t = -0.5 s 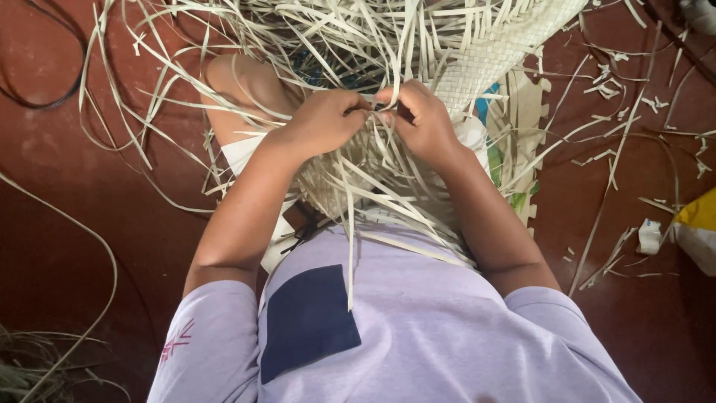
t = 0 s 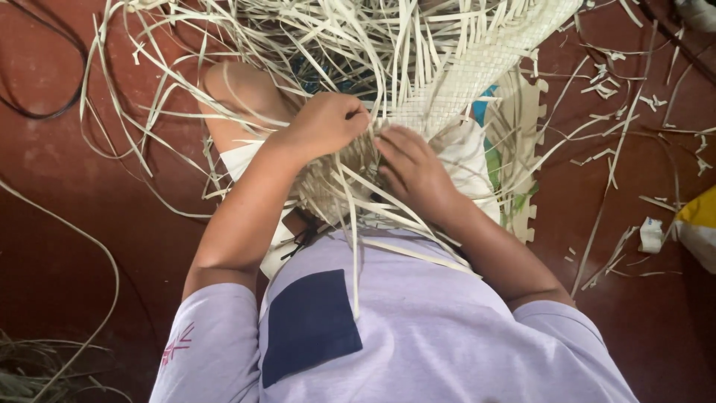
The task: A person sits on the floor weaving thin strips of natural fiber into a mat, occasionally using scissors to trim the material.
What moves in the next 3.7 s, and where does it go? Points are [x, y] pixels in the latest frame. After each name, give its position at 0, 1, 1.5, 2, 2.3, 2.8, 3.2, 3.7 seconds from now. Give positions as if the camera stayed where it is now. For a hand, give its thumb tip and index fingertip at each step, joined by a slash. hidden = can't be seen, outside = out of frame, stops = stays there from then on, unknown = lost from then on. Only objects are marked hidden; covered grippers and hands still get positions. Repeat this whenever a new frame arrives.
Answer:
partly woven fiber mat: [464, 78] [499, 51] [491, 56] [489, 59] [491, 57] [492, 58] [482, 64] [488, 57]
thin pale fiber strip: hidden hidden hidden hidden [393, 85] [382, 79] [358, 103] [367, 102]
left hand: [364, 106]/[354, 129] [382, 125]/[375, 122] [384, 124]/[374, 118] [384, 115]/[373, 119] [394, 105]/[375, 120] [380, 112]/[363, 115] [356, 75]/[362, 71] [365, 142]/[370, 140]
right hand: [381, 163]/[372, 139] [400, 117]/[412, 130] [399, 118]/[406, 116] [404, 105]/[409, 107] [409, 95]/[408, 99] [392, 98]/[383, 93] [368, 144]/[362, 138] [362, 65]/[351, 71]

